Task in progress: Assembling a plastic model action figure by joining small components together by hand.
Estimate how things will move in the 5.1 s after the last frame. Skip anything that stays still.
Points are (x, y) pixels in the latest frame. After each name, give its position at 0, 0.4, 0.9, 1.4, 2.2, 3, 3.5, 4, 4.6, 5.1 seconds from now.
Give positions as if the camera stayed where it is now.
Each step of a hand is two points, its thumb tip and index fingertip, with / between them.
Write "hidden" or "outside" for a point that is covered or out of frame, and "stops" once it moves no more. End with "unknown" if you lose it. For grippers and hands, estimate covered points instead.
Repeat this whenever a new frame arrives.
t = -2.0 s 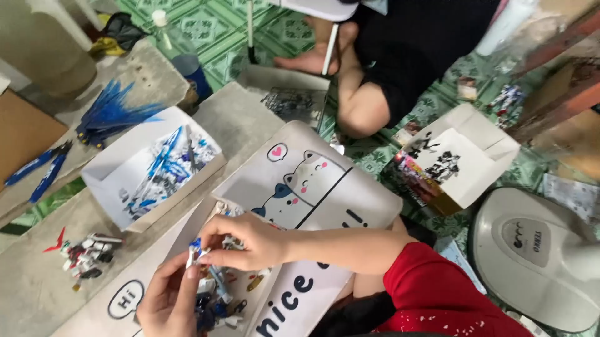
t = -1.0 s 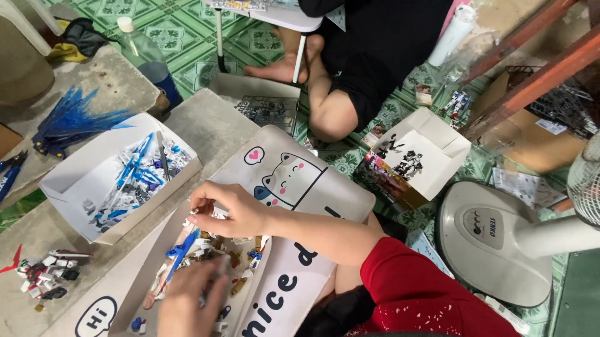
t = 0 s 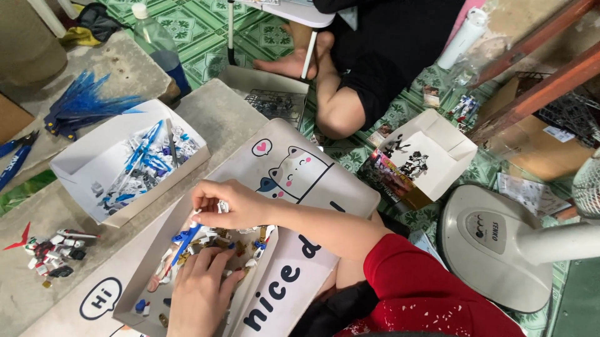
white and gold model limb piece: (196, 215) (194, 218) (191, 245) (183, 259) (179, 256) (185, 264) (194, 267) (191, 266) (200, 277) (200, 278)
left hand: (241, 272)/(230, 253) (240, 264)/(232, 256) (168, 253)/(204, 260) (182, 262)/(207, 271) (182, 260)/(203, 267) (185, 268)/(204, 276) (191, 269)/(207, 281) (176, 264)/(197, 281) (181, 265)/(200, 289) (181, 258)/(203, 289)
right hand: (196, 221)/(197, 211) (195, 221)/(195, 212) (195, 247)/(195, 239) (195, 263)/(193, 256) (193, 246)/(186, 248) (195, 254)/(184, 256) (207, 262)/(199, 261) (203, 260)/(196, 260) (210, 275)/(200, 269) (208, 276)/(197, 278)

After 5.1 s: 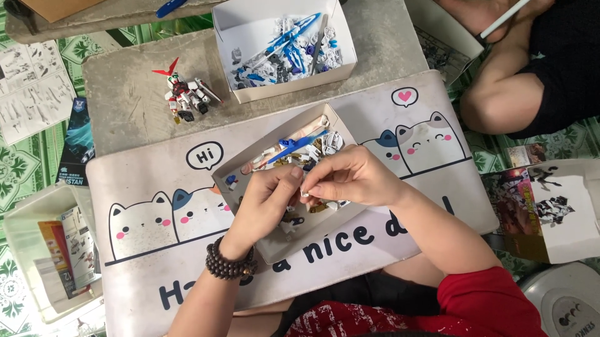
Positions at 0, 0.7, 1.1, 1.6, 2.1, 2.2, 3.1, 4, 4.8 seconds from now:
white and gold model limb piece: (306, 192) (300, 185) (302, 184) (305, 185) (303, 183) (303, 182) (308, 173) (328, 127) (318, 147)
left hand: (302, 165)/(303, 203) (298, 169)/(298, 199) (301, 169)/(301, 199) (301, 168)/(304, 202) (293, 164)/(309, 194) (292, 165)/(311, 191) (301, 169)/(325, 183) (309, 171)/(315, 172) (293, 166)/(279, 144)
right hand: (311, 195)/(302, 190) (300, 188)/(294, 184) (303, 182)/(298, 184) (310, 182)/(304, 184) (309, 185)/(303, 178) (309, 183)/(303, 173) (310, 174)/(300, 160) (334, 133)/(321, 128) (319, 147)/(309, 145)

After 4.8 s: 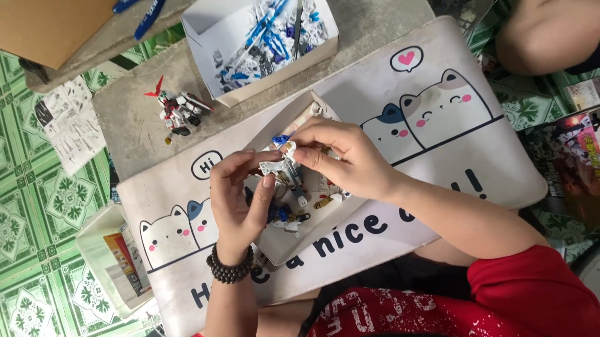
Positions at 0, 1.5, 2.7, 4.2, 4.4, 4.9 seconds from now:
white and gold model limb piece: (290, 152) (282, 161) (284, 157) (284, 157) (284, 161) (283, 173)
long white armor shell piece: (273, 168) (274, 166) (269, 164) (269, 169) (270, 171) (274, 185)
left hand: (270, 174)/(251, 155) (274, 171)/(267, 153) (271, 169)/(264, 153) (271, 172)/(266, 165) (274, 175)/(268, 165) (287, 192)/(269, 179)
right hand: (290, 152)/(282, 151) (289, 162)/(277, 158) (288, 158)/(277, 159) (289, 157)/(278, 154) (288, 163)/(277, 160) (287, 172)/(276, 170)

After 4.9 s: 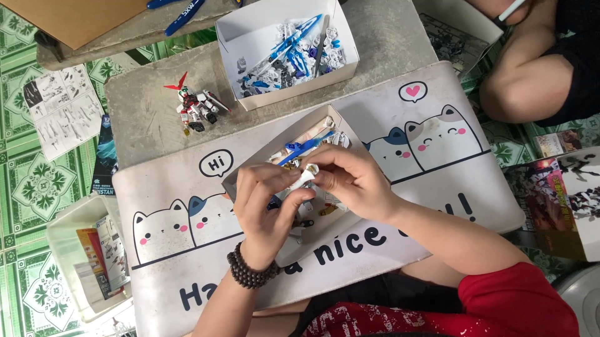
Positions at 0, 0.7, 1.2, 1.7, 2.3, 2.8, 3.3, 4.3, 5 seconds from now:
white and gold model limb piece: (310, 171) (311, 181) (308, 171) (306, 166) (305, 166) (304, 165) (304, 170) (299, 166) (301, 165)
long white armor shell piece: (301, 182) (303, 182) (304, 173) (302, 168) (300, 168) hidden hidden hidden hidden
left hand: (312, 189)/(297, 175) (306, 185)/(299, 175) (303, 177)/(298, 167) (305, 173)/(298, 161) (302, 171)/(298, 160) (303, 172)/(299, 163) (305, 174)/(300, 167) (295, 167)/(301, 166) (296, 163)/(306, 168)
right hand: (314, 171)/(303, 169) (316, 181)/(307, 170) (315, 178)/(304, 166) (317, 170)/(302, 159) (317, 169)/(302, 156) (311, 169)/(299, 150) (310, 173)/(299, 159) (311, 177)/(297, 149) (310, 176)/(296, 140)

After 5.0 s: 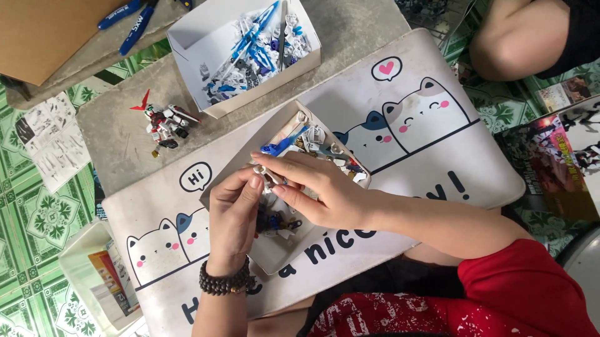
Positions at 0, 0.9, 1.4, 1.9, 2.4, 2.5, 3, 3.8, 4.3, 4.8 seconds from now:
white and gold model limb piece: (265, 176) (269, 176) (267, 182) (263, 193) (274, 192) (275, 191) (276, 194) (278, 193) (268, 181) (203, 161)
left hand: (262, 173)/(274, 175) (264, 175)/(271, 164) (268, 186)/(268, 166) (265, 196)/(269, 178) (278, 195)/(280, 181) (280, 196)/(280, 182) (278, 197)/(277, 184) (279, 193)/(283, 182) (266, 181)/(268, 178) (196, 168)/(202, 152)
right hand: (274, 187)/(250, 153) (273, 190)/(261, 163) (272, 191)/(257, 168) (278, 199)/(252, 178) (282, 197)/(274, 199) (280, 197)/(274, 199) (279, 196)/(275, 196) (277, 189)/(278, 191) (274, 178)/(263, 167) outside

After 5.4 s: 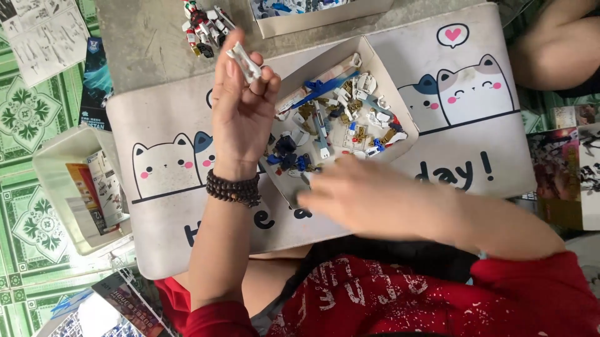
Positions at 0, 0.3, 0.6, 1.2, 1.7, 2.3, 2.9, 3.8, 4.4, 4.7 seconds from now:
white and gold model limb piece: (245, 63) (235, 59) (235, 58) (222, 67) (277, 87) (308, 96) (308, 91) (321, 99) (327, 105) (326, 106)
long white armor shell piece: (244, 64) (234, 60) (234, 59) (222, 68) (275, 88) (307, 96) (305, 91) (317, 102) (323, 108) (322, 109)
small white armor plate: hidden hidden hidden hidden (293, 101) (315, 104) (320, 100) (326, 94) (330, 102) (330, 104)
left hand: (234, 68)/(238, 35) (223, 61)/(231, 31) (221, 60)/(231, 29) (207, 62)/(221, 42) (265, 81)/(270, 61) (301, 103)/(297, 81) (311, 93)/(305, 75) (319, 109)/(309, 100) (319, 113)/(313, 106) (318, 114)/(312, 109)
right hand: (328, 203)/(305, 202) (304, 155)/(311, 150) (290, 179)/(288, 177) (300, 150)/(293, 154) (294, 112)/(289, 108) (321, 109)/(313, 116) (321, 101)/(317, 115) (330, 109)/(336, 94) (336, 112)/(340, 107) (336, 113)/(338, 107)

